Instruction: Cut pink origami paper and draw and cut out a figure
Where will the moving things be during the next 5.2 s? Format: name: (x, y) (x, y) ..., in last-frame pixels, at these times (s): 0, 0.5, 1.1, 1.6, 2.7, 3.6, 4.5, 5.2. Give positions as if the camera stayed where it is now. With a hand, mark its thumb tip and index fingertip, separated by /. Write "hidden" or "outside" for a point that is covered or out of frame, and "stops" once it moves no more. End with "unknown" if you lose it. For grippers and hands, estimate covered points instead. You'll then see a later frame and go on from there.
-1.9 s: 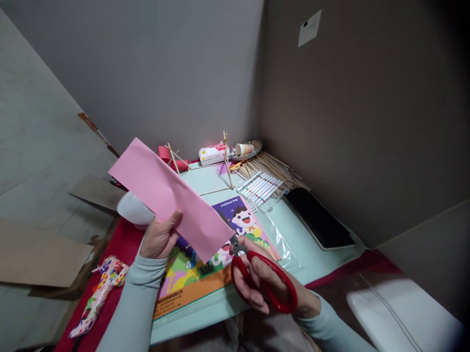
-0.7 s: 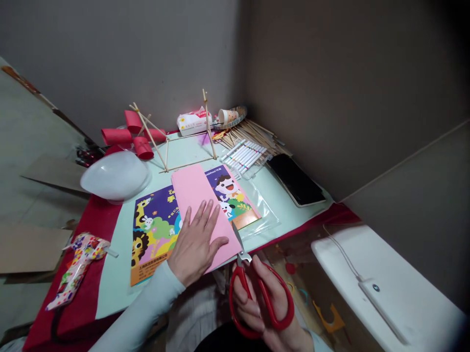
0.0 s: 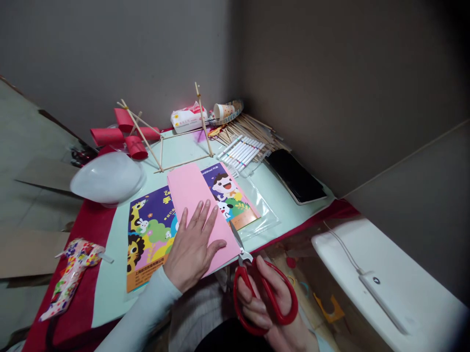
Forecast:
red-handled scissors: (254, 274) (254, 276) (251, 282) (252, 266) (193, 181) (198, 183) stops
pink origami paper: (201, 213) (201, 214) (202, 215) (195, 205) (109, 140) (128, 149) (135, 152) (141, 154)
left hand: (225, 241)/(219, 208) (226, 242)/(220, 209) (226, 243)/(220, 209) (178, 205)/(173, 191) (128, 157)/(129, 153) (141, 162)/(144, 160) (145, 163)/(149, 161) (151, 164)/(155, 162)
right hand: (254, 259)/(250, 293) (252, 262)/(249, 295) (248, 260)/(242, 303) (236, 257)/(242, 263) (185, 173)/(186, 181) (185, 174)/(189, 179) (192, 173)/(186, 175) (190, 171)/(186, 174)

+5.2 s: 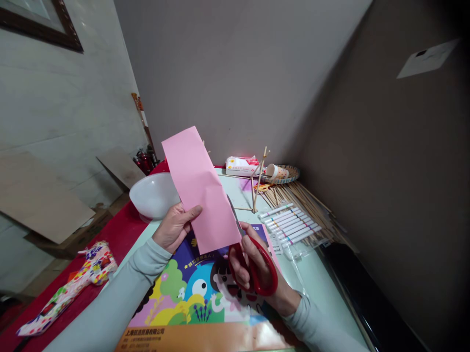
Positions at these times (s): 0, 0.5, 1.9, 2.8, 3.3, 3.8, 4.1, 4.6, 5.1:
red-handled scissors: (248, 250) (249, 251) (250, 259) (248, 253) (253, 253) (261, 252) (257, 251) stops
pink origami paper: (201, 191) (200, 192) (190, 206) (184, 202) (204, 221) (209, 225) (209, 222) (213, 228) (213, 226)
left hand: (206, 205)/(206, 201) (207, 205)/(207, 201) (194, 195)/(192, 188) (189, 192)/(185, 183) (204, 202)/(204, 196) (210, 205)/(203, 195) (210, 205)/(205, 197) (213, 209)/(209, 197) (214, 209)/(209, 196)
right hand: (243, 234)/(232, 228) (244, 235)/(232, 223) (241, 240)/(225, 228) (237, 248)/(232, 238) (246, 242)/(230, 226) (252, 237)/(230, 223) (247, 238)/(233, 219) (256, 238)/(239, 218) (252, 240)/(241, 213)

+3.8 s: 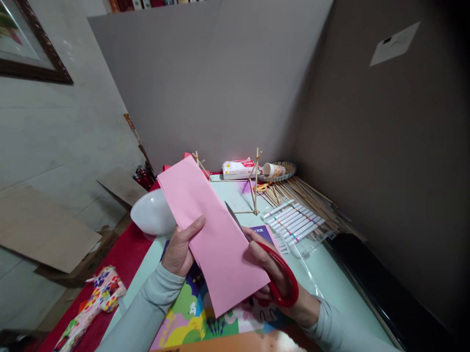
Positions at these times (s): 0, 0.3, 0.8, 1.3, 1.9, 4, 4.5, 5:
red-handled scissors: (264, 256) (260, 256) (265, 254) (261, 254) (261, 254) (266, 249) (267, 246) (272, 244)
pink origami paper: (211, 235) (210, 232) (215, 238) (215, 235) (217, 237) (222, 247) (229, 252) (229, 251)
left hand: (208, 216)/(201, 206) (208, 216)/(204, 207) (212, 218)/(208, 207) (213, 219)/(208, 206) (216, 220)/(210, 206) (211, 218)/(212, 211) (216, 219)/(218, 211) (217, 218)/(215, 209)
right hand: (253, 242)/(232, 230) (247, 244)/(233, 226) (257, 242)/(239, 223) (253, 245)/(241, 218) (253, 244)/(244, 216) (256, 239)/(238, 216) (259, 236)/(244, 214) (262, 233)/(242, 213)

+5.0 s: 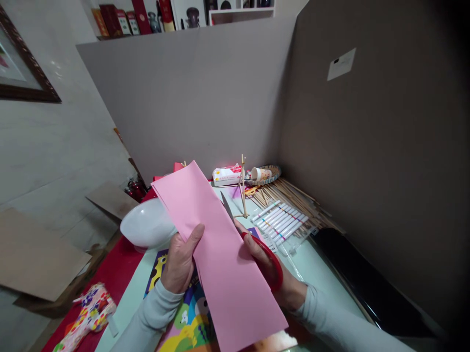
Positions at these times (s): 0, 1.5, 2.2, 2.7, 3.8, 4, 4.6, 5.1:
red-handled scissors: (254, 242) (224, 226) (221, 222) (224, 220) (222, 225) (215, 228) (219, 225) (224, 218)
pink origami paper: (217, 254) (193, 248) (193, 246) (197, 245) (192, 247) (181, 247) (196, 253) (205, 255)
left hand: (203, 223)/(203, 214) (168, 221)/(168, 202) (171, 225)/(172, 204) (178, 226)/(179, 207) (151, 219)/(166, 207) (160, 213)/(161, 205) (170, 218)/(170, 209) (177, 219)/(167, 204)
right hand: (243, 232)/(228, 216) (206, 213)/(198, 196) (209, 214)/(202, 191) (209, 209)/(199, 189) (213, 209)/(197, 191) (209, 220)/(199, 195) (210, 217)/(200, 191) (214, 210)/(209, 189)

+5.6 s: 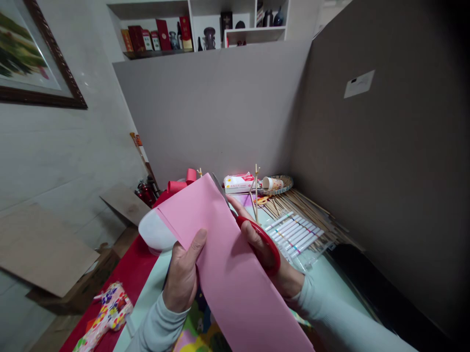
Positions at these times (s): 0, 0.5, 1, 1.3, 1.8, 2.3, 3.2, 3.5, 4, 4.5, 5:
red-handled scissors: (247, 225) (248, 219) (257, 207) (264, 196) (234, 274) (249, 289) hidden hidden (251, 290) stops
pink origami paper: (230, 264) (228, 260) (229, 263) (217, 265) (216, 271) (215, 276) (230, 272) (224, 268) (225, 291) (225, 299) (222, 314)
pink origami paper strip: hidden hidden hidden hidden hidden hidden (280, 317) (265, 269) (325, 215) (314, 238) (310, 225)
left hand: (201, 225)/(189, 211) (209, 230)/(199, 216) (209, 228)/(204, 219) (193, 218)/(191, 211) unknown
right hand: (241, 219)/(230, 194) (243, 214)/(232, 193) (258, 193)/(240, 196) (257, 189)/(253, 200) (242, 276)/(237, 269) (240, 279)/(232, 270) (235, 257)/(235, 251) (245, 233)/(247, 244) (318, 194)/(321, 190) (271, 202)/(272, 207) (238, 243)/(232, 238)

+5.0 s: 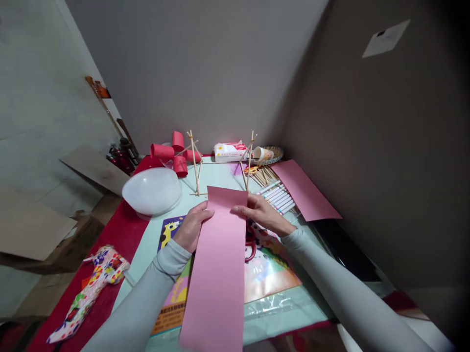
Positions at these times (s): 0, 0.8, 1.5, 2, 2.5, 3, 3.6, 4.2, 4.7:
pink origami paper: (219, 264) (223, 262) (229, 255) (227, 250) (219, 239) (211, 211) (218, 202) (223, 202) (238, 206)
left hand: (222, 212)/(223, 204) (225, 209)/(215, 200) (220, 216)/(217, 199) (212, 198)/(215, 192) (209, 198)/(201, 181) (193, 189)/(189, 176) (213, 198)/(211, 187) (220, 205)/(223, 192) (241, 225)/(248, 202)
right hand: (234, 208)/(226, 203) (244, 204)/(230, 192) (233, 211)/(227, 200) (237, 210)/(228, 201) (245, 206)/(230, 190) (224, 237)/(217, 231) (230, 208)/(228, 214) (238, 203)/(240, 191) (242, 198)/(241, 194)

